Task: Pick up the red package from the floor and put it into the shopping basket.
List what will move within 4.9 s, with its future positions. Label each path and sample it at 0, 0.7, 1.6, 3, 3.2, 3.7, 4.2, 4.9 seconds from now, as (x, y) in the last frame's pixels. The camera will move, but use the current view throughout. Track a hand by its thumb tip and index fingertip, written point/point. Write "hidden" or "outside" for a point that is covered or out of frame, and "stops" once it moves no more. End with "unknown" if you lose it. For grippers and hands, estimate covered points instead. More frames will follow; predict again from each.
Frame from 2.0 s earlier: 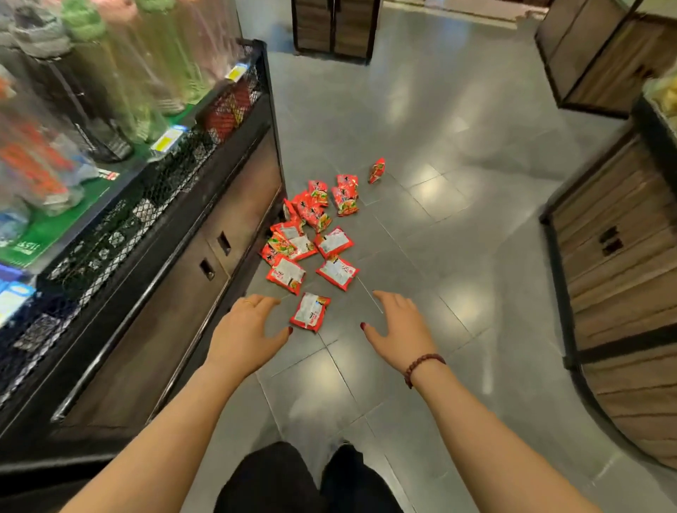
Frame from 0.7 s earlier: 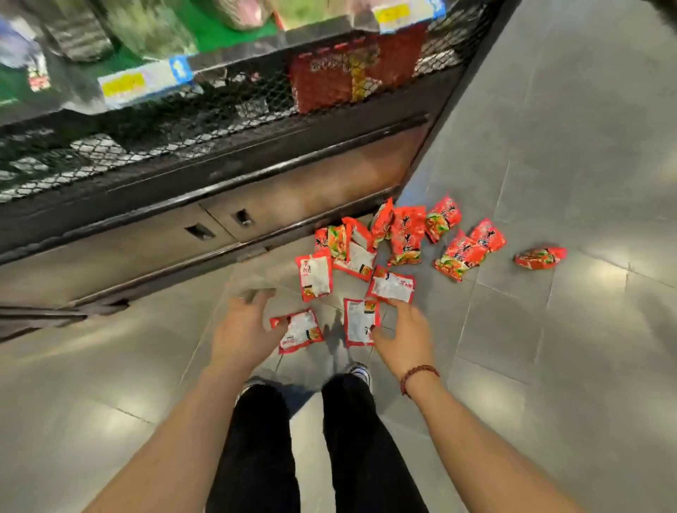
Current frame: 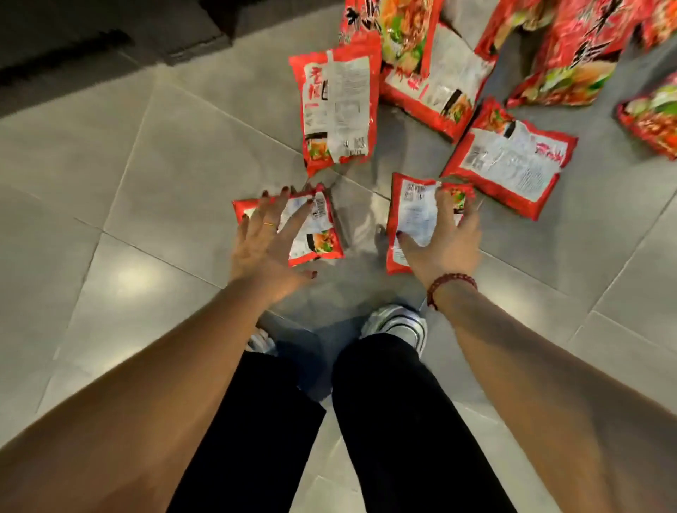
left hand: (319, 270)/(303, 196) (314, 243)/(281, 181) unknown
right hand: (400, 232)/(442, 189) (404, 230)/(428, 188) unknown

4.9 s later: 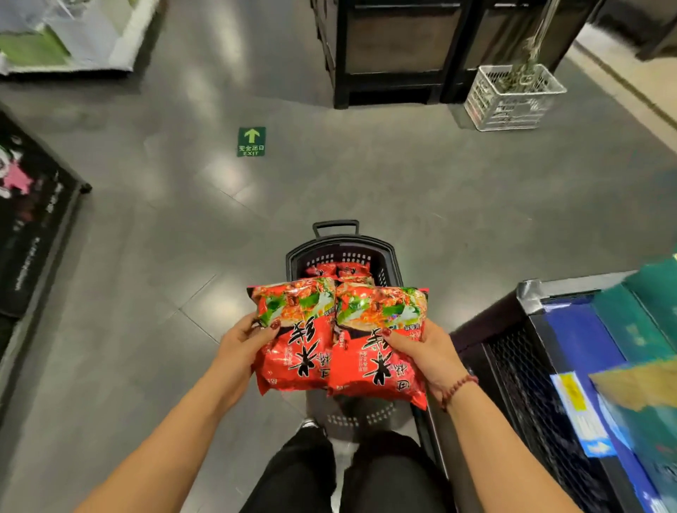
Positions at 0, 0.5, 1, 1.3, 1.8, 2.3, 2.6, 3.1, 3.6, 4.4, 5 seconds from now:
red rice noodle packet: (295, 334) (314, 295) (329, 315) (325, 316) (327, 315) (327, 315) (327, 315) (327, 315) (327, 315) hidden hidden
red rice noodle packet: (379, 343) (370, 291) (367, 315) (361, 314) (363, 314) (363, 314) (363, 314) (363, 314) (363, 314) hidden hidden
left hand: (279, 327)/(278, 315) (302, 287)/(299, 280) (315, 311)/(315, 304) (313, 313)/(311, 305) (339, 332)/(335, 301) (332, 326)/(330, 300) (333, 308)/(331, 287) (366, 365)/(379, 342) outside unknown
right hand: (381, 336)/(389, 323) (370, 279)/(376, 271) (364, 303)/(369, 296) (360, 307)/(366, 298) (351, 325)/(351, 302) (354, 317)/(357, 297) (360, 312)/(365, 295) (403, 390)/(430, 371) outside unknown

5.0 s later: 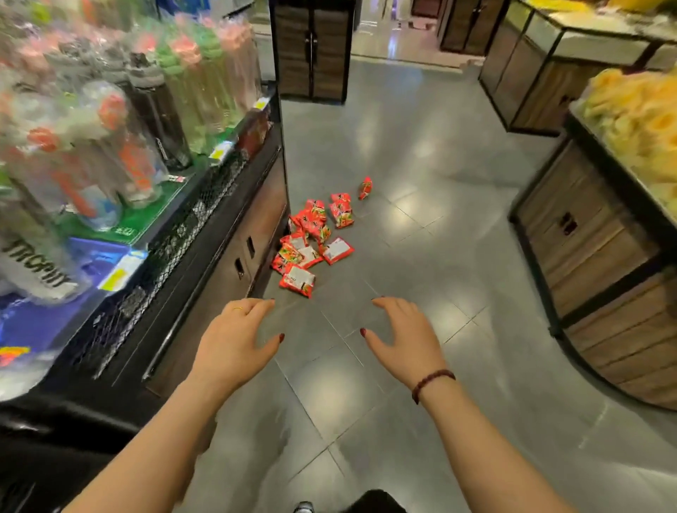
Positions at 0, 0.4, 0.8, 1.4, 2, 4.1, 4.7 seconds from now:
red rice noodle packet: (316, 228) (316, 228) (316, 228) (316, 228) (316, 228) (317, 234) (315, 170)
red rice noodle packet: (307, 219) (307, 219) (307, 219) (307, 219) (307, 219) (308, 221) (309, 162)
left hand: (280, 340)/(271, 306) (329, 239)/(320, 218) (339, 193)/(330, 180) (320, 137)/(314, 130) (313, 142)/(301, 147) (322, 238)/(317, 238) (319, 164)/(314, 182)
right hand: (364, 328)/(372, 302) (389, 223)/(391, 207) (390, 174)/(391, 163) (350, 130)/(348, 126) (326, 124)/(325, 131) (315, 223)/(313, 223) (316, 161)/(315, 162)

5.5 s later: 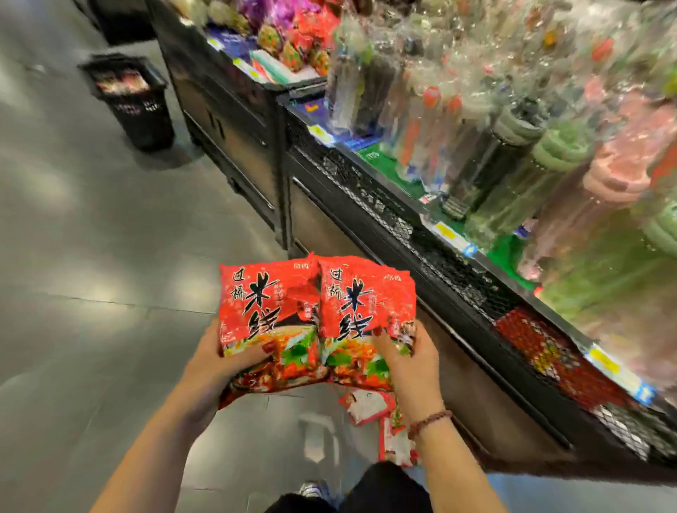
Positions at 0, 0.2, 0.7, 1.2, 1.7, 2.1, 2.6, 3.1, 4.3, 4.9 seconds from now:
red rice noodle packet: (271, 326) (203, 297) (148, 157) (77, 82) (6, 12) outside outside outside (113, 69) (110, 59)
red rice noodle packet: (366, 323) (315, 290) (242, 173) (173, 110) (109, 57) (96, 29) (89, 11) (91, 12) (159, 103) (159, 100)
left hand: (277, 365)/(258, 316) (222, 331)/(197, 300) (166, 192)/(130, 180) (100, 117)/(69, 113) (26, 41)/(9, 51) (28, 8)/(15, 17) outside outside/(33, 1) (127, 92)/(117, 90) (129, 91)/(113, 75)
right hand: (365, 333)/(380, 323) (311, 303)/(323, 283) (238, 168)/(245, 161) (167, 94)/(174, 96) (97, 39)/(104, 38) (85, 12)/(90, 11) outside outside (149, 91)/(153, 91) (146, 88)/(145, 76)

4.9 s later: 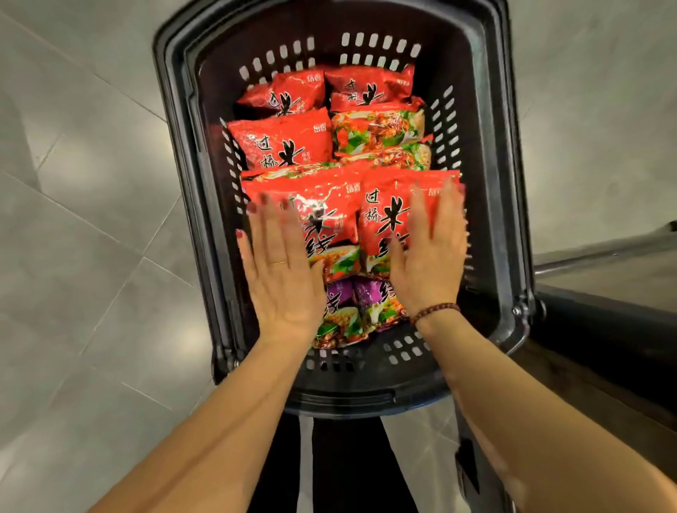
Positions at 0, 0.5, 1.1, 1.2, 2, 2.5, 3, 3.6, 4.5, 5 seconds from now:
left hand: (325, 260)/(281, 198) (340, 274)/(317, 201) unknown
right hand: (393, 234)/(421, 182) (368, 253)/(384, 197) outside unknown

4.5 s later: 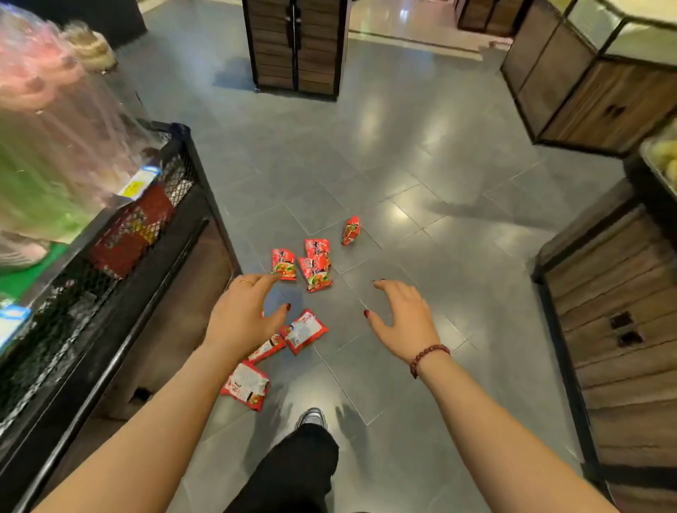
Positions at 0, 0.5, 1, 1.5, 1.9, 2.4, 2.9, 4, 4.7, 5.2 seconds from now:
red rice noodle packet: (315, 273) (315, 273) (315, 273) (315, 273) (315, 273) (314, 270) (308, 270) (386, 250) outside outside
red rice noodle packet: (317, 250) (317, 250) (317, 250) (317, 250) (317, 250) (316, 251) (313, 241) (339, 190) outside outside
left hand: (282, 310)/(277, 281) (332, 207)/(323, 191) (323, 178)/(309, 165) (312, 196)/(295, 201) (314, 243)/(295, 250) (318, 267)/(304, 274) (309, 269)/(302, 270) (393, 237)/(391, 258) outside outside
right hand: (369, 311)/(375, 284) (389, 203)/(389, 188) (368, 169)/(363, 162) (338, 176)/(333, 175) (324, 222)/(324, 218) (316, 255)/(321, 253) (316, 246)/(316, 242) (348, 185)/(329, 193) (436, 501)/outside outside

